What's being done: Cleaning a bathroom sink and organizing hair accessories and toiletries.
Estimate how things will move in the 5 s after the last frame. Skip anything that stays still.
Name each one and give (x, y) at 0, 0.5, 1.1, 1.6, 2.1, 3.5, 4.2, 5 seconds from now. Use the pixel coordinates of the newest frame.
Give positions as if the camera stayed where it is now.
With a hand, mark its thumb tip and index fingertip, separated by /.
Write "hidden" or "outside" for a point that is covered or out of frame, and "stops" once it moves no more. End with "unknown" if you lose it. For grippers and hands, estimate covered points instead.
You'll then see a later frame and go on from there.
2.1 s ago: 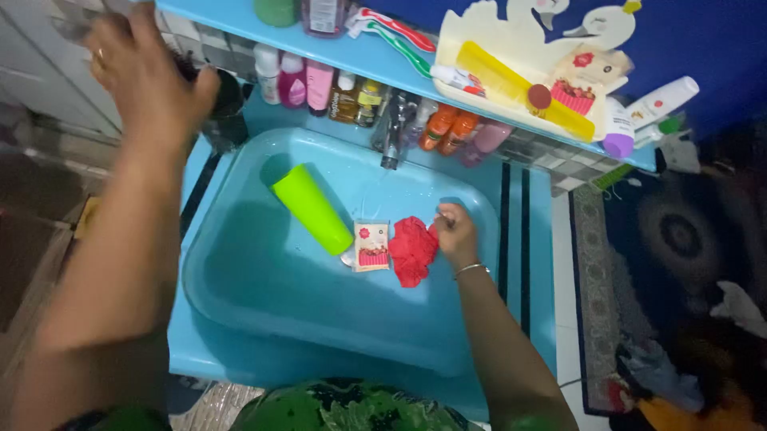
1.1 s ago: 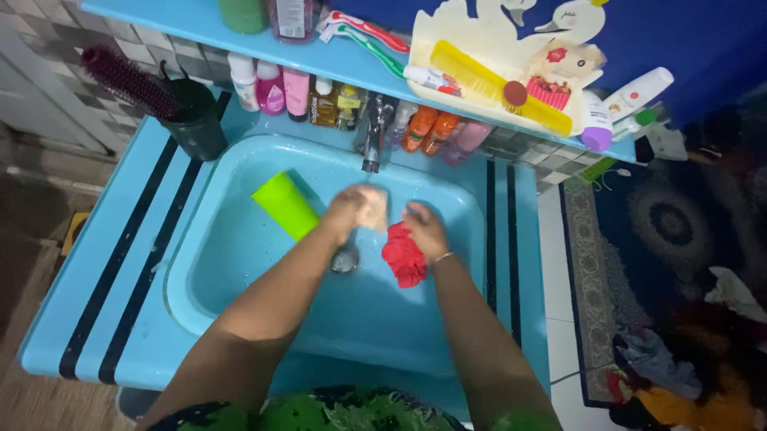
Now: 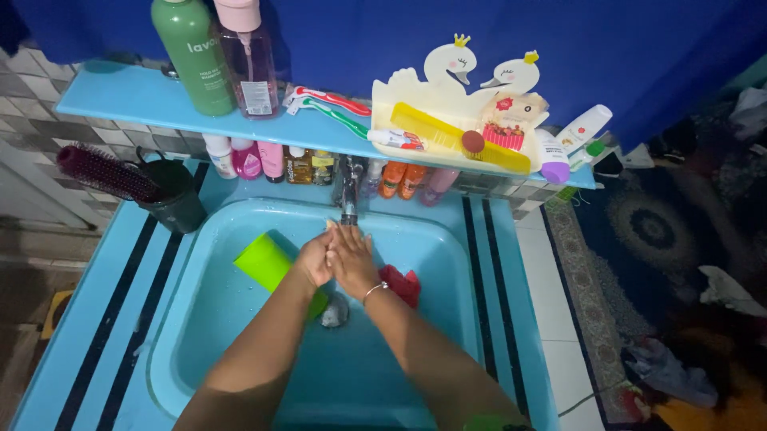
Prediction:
cream and red sachet: (333, 233) (339, 245) (348, 240) (355, 251) (339, 254) (516, 111) stops
yellow comb: (459, 138) (459, 138) (459, 138) (459, 138) (459, 138) (449, 128) (460, 107) (464, 134)
small round dark red cap: (473, 141) (473, 141) (473, 141) (473, 141) (473, 141) (474, 142) (537, 144) (528, 146)
left hand: (334, 229)/(352, 231) (323, 220)/(346, 225) (330, 234)/(329, 224) (345, 241)/(348, 232) (336, 259)/(338, 248) (446, 139)/(456, 135) (444, 111)/(459, 98) (459, 129)/(481, 108)
right hand: (332, 253)/(335, 227) (337, 252)/(338, 231) (354, 229)/(355, 230) (363, 254)/(362, 247) (349, 249)/(349, 243) (478, 150)/(480, 130) (556, 144)/(556, 140) (520, 175)/(522, 168)

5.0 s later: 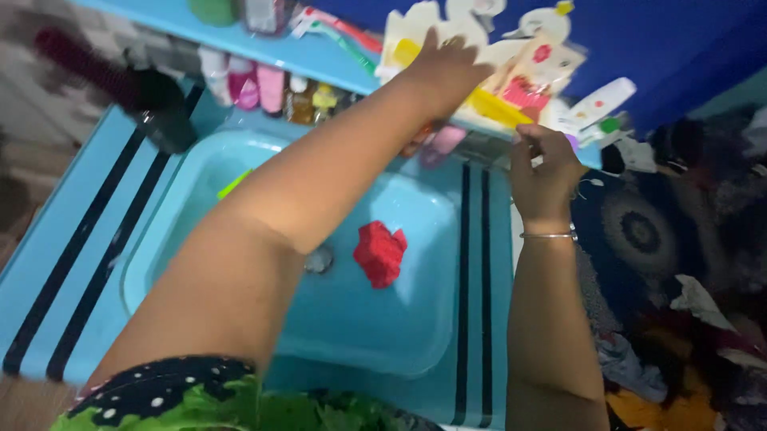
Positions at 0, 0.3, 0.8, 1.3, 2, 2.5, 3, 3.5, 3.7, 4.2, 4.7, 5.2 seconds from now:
lime green plastic cup: (234, 184) (234, 184) (234, 221) (172, 223) (196, 246) (162, 229) (170, 223) (184, 228) (209, 228) (253, 231) (233, 244) (233, 244)
red cleaning cloth: (380, 253) (380, 253) (335, 280) (332, 312) (376, 290) (381, 246) (385, 255) stops
small white scraps: hidden hidden hidden hidden hidden (327, 268) (325, 242) (278, 280) (281, 298) (304, 277) (281, 253) (11, 389)
left hand: (466, 85)/(491, 66) (336, 169)/(333, 131) (278, 226)/(225, 202) (238, 246)/(197, 204) (222, 251)/(226, 214) (186, 226)/(191, 201) (200, 228)/(192, 203) (213, 234)/(193, 206) (240, 237)/(211, 209) (271, 227)/(243, 216) (270, 246)/(276, 248) (24, 381)/(27, 369)
right hand: (517, 139)/(521, 132) (379, 266)/(379, 231) (344, 296)/(335, 275) (320, 310)/(321, 296) (357, 292)/(353, 285) (345, 257)/(346, 241) (323, 245)/(322, 241) (282, 282)/(285, 283) (283, 301)/(285, 300) (308, 274)/(302, 270) (279, 259)/(286, 247) (124, 362)/(106, 342)

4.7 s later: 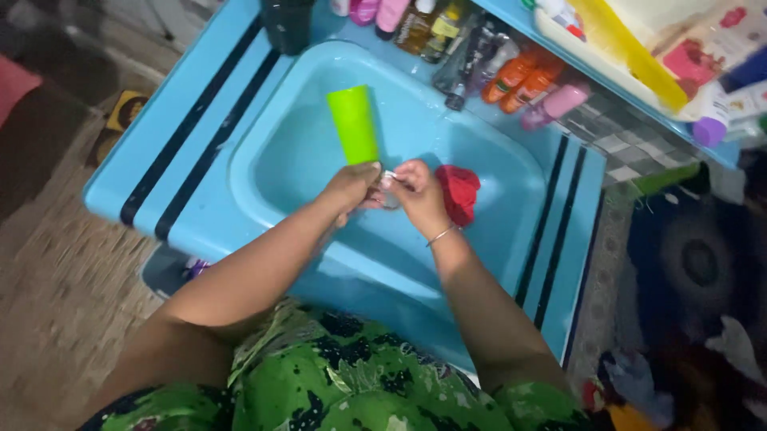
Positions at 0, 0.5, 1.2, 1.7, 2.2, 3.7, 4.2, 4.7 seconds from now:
lime green plastic cup: (355, 126) (355, 126) (355, 126) (355, 126) (355, 126) (340, 139) (346, 138) (354, 136)
red cleaning cloth: (458, 194) (458, 194) (458, 194) (454, 201) (435, 211) (378, 206) (380, 197) (454, 207)
small white scraps: (388, 177) (153, 228) hidden hidden hidden hidden hidden hidden
left hand: (378, 168)/(378, 172) (164, 226)/(165, 216) (119, 290)/(102, 275) (123, 287)/(91, 280) (102, 259)/(15, 256) (353, 173)/(302, 112) (356, 173)/(308, 111) (364, 169)/(317, 105)
right hand: (388, 182)/(397, 172) (265, 230)/(256, 208) (402, 213)/(405, 202) (424, 231)/(431, 200) (430, 212)/(427, 196) (381, 209)/(384, 188) (379, 201)/(389, 182) (390, 218)/(407, 185)

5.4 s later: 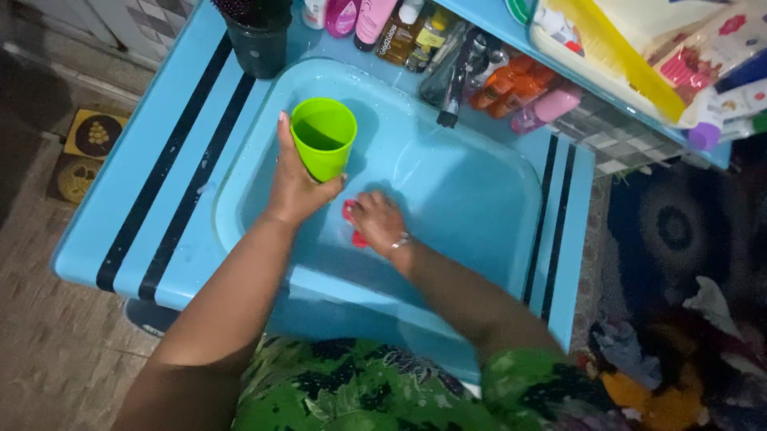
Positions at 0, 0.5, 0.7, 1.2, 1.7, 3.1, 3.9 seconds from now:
red cleaning cloth: (357, 223) (338, 213) (364, 235) (396, 187) (367, 186) (455, 201) (455, 201)
right hand: (356, 222)/(351, 208) (336, 180)/(336, 175) (365, 241)/(356, 232) (384, 187)/(381, 182) (365, 215)/(367, 209) (410, 204)/(401, 197) (406, 213)/(402, 210)

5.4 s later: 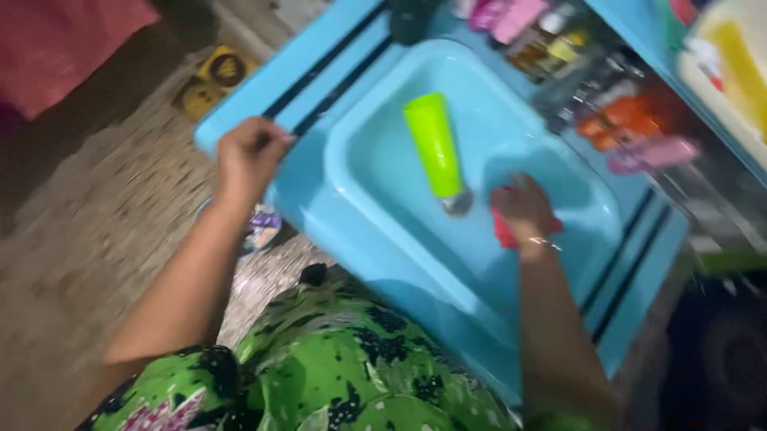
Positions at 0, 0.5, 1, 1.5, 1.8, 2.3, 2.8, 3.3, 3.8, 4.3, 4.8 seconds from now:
lime green plastic cup: (435, 145) (435, 145) (435, 145) (466, 130) (451, 109) (429, 97) (434, 94) (449, 97) (536, 140) (548, 139) (547, 134)
red cleaning cloth: (518, 223) (519, 216) (448, 208) (546, 184) (516, 139) (513, 107) (512, 86) (563, 166) (547, 196) (467, 225) (426, 141)
left hand: (291, 144)/(289, 144) (216, 210)/(216, 207) (325, 110)/(293, 80) (487, 137)/(449, 123) (470, 139)/(452, 104) (446, 134)/(420, 95) (451, 132)/(424, 92) (459, 136)/(437, 87) (521, 164)/(524, 126) (538, 165)/(541, 121) (536, 158)/(533, 120)
right hand: (500, 201)/(510, 190) (502, 227)/(524, 195) (440, 224)/(445, 205) (535, 195)/(541, 176) (511, 140)/(512, 121) (514, 120)/(517, 95) (503, 104)/(509, 81) (548, 158)/(569, 139) (539, 195)/(552, 175) (468, 237)/(461, 221) (402, 170)/(393, 156)

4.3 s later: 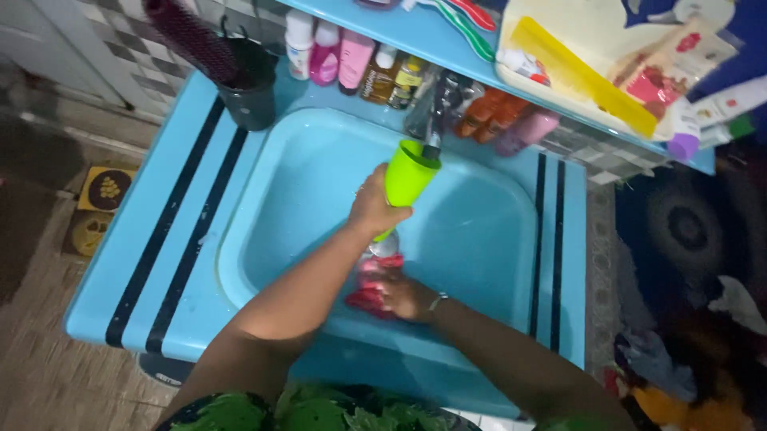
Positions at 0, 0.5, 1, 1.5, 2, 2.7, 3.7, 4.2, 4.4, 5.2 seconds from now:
lime green plastic cup: (405, 182) (402, 178) (398, 184) (399, 191) (403, 200) stops
red cleaning cloth: (375, 286) (297, 226) (400, 286) (421, 270) (245, 235) (224, 218) (165, 213) (132, 216) (144, 312) (255, 368)
left hand: (408, 209)/(391, 166) (402, 204)/(383, 168) (403, 209)/(381, 169) (384, 217)/(363, 162) (219, 260)/(175, 234) (59, 298)/(3, 281) (93, 290)/(35, 272) (61, 309)/outside (38, 323)/outside (187, 314)/(184, 280)
right hand: (380, 301)/(367, 288) (285, 267)/(270, 255) (403, 291)/(380, 285) (408, 276)/(404, 248) (246, 268)/(225, 249) (182, 222)/(195, 212) (138, 226)/(141, 195) (115, 242)/(107, 209) (139, 342)/(121, 302) (259, 390)/(232, 372)

